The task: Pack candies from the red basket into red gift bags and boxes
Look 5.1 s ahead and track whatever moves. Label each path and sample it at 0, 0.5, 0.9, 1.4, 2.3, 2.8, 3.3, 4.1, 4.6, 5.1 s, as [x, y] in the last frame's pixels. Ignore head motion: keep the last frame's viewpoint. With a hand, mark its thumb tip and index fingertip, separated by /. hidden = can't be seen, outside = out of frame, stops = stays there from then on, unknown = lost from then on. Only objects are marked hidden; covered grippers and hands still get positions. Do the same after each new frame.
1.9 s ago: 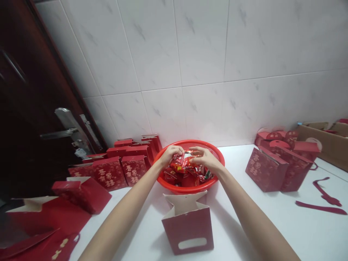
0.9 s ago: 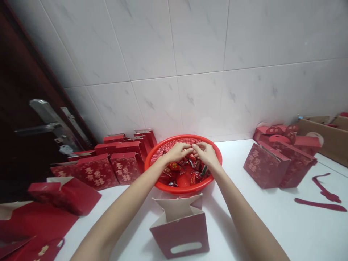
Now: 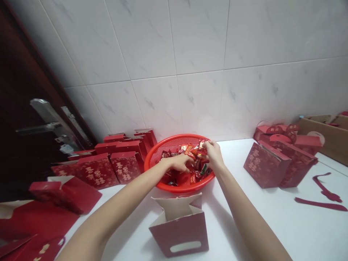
left hand: [188, 171]/[194, 169] [192, 183]/[193, 180] [193, 157]/[189, 156] [188, 150]/[188, 139] [195, 143]/[194, 139] [196, 144]/[194, 141] [186, 145]/[187, 145] [184, 147]/[181, 149] [182, 145]/[183, 147] unknown
right hand: [202, 145]/[204, 143] [200, 146]/[202, 144] [201, 145]/[203, 144] [198, 147]/[201, 144] [192, 151]/[196, 143] stops

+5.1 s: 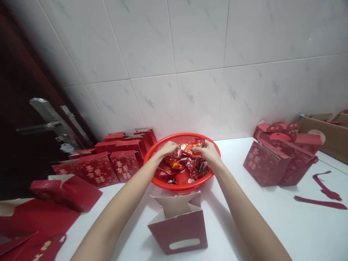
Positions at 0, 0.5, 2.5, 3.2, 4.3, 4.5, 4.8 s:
handful of red wrapped candies: [198, 146] [198, 146] [206, 142] [211, 140] [213, 142] [213, 142] [212, 145]
right hand: [192, 148]/[194, 143] [192, 148]/[194, 142] [198, 143]/[203, 140] [202, 139]/[208, 139] [205, 140]/[210, 139] [204, 142]/[210, 141] [205, 145]/[210, 143]

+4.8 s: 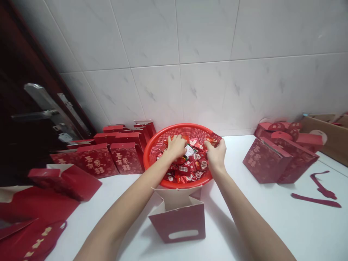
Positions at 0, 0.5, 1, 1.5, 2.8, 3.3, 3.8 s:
red plastic candy basket: [182, 157] [182, 156] [184, 157] [186, 156] [190, 154] stops
handful of red wrapped candies: [214, 141] [212, 144] [212, 142] [211, 141] [207, 141] [206, 143] hidden
left hand: [185, 148]/[185, 149] [197, 180]/[204, 164] [180, 148]/[188, 139] [181, 148]/[187, 140] [171, 170]/[183, 151] [178, 167]/[184, 150] [180, 145]/[182, 141]
right hand: [206, 140]/[211, 138] [205, 145]/[210, 142] [205, 141]/[209, 138] [204, 139]/[209, 137] [199, 140]/[204, 137] [199, 140]/[204, 138] unknown

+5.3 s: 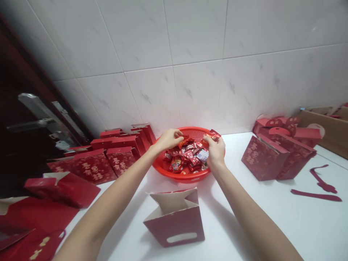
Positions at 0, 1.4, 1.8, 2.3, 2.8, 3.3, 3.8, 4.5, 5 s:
left hand: [183, 139]/[183, 138] [195, 155]/[196, 154] [182, 159]/[181, 158] [196, 161]/[197, 155] [189, 140]/[193, 139] [180, 135]/[183, 135] [178, 135]/[181, 134] [187, 156]/[195, 151] [188, 156]/[191, 153]

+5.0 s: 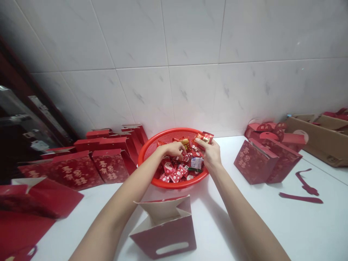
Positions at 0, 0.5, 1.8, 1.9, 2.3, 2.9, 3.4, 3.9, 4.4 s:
open red gift box with handle slot: [164, 228] [164, 228] [164, 228] [164, 228] [164, 228] [164, 228] [164, 228] [164, 228] [172, 219]
handful of red wrapped candies: [204, 138] [204, 139] [196, 140] [196, 140] [196, 139] [196, 138] [196, 139] [197, 138] [208, 126]
left hand: [181, 159]/[185, 156] [185, 144]/[183, 144] [192, 144]/[193, 139] [192, 145]/[194, 138] [193, 145]/[195, 137] [192, 142]/[192, 132] [193, 139]/[191, 137] [153, 152]/[156, 161] [159, 205]/[169, 192]
right hand: [194, 139]/[200, 137] [194, 138]/[198, 137] [189, 140]/[191, 137] [190, 139]/[192, 137] [190, 138]/[193, 136] [187, 144]/[191, 138] [189, 143]/[193, 137] [190, 142]/[194, 137] [201, 132]/[204, 125]

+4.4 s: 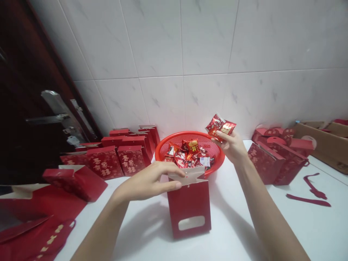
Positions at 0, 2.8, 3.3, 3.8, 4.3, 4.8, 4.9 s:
open red gift box with handle slot: [189, 204] [195, 208] [195, 209] [195, 207] [197, 205] stops
handful of red wrapped candies: [220, 127] [193, 188] [193, 186] [192, 185] [195, 180] [196, 181] [195, 184]
right hand: [215, 132]/[216, 127] [210, 185]/[196, 187] [209, 183]/[198, 188] [203, 183]/[194, 185] [195, 186]/[198, 185] [195, 190]/[198, 192] [196, 193]/[200, 195]

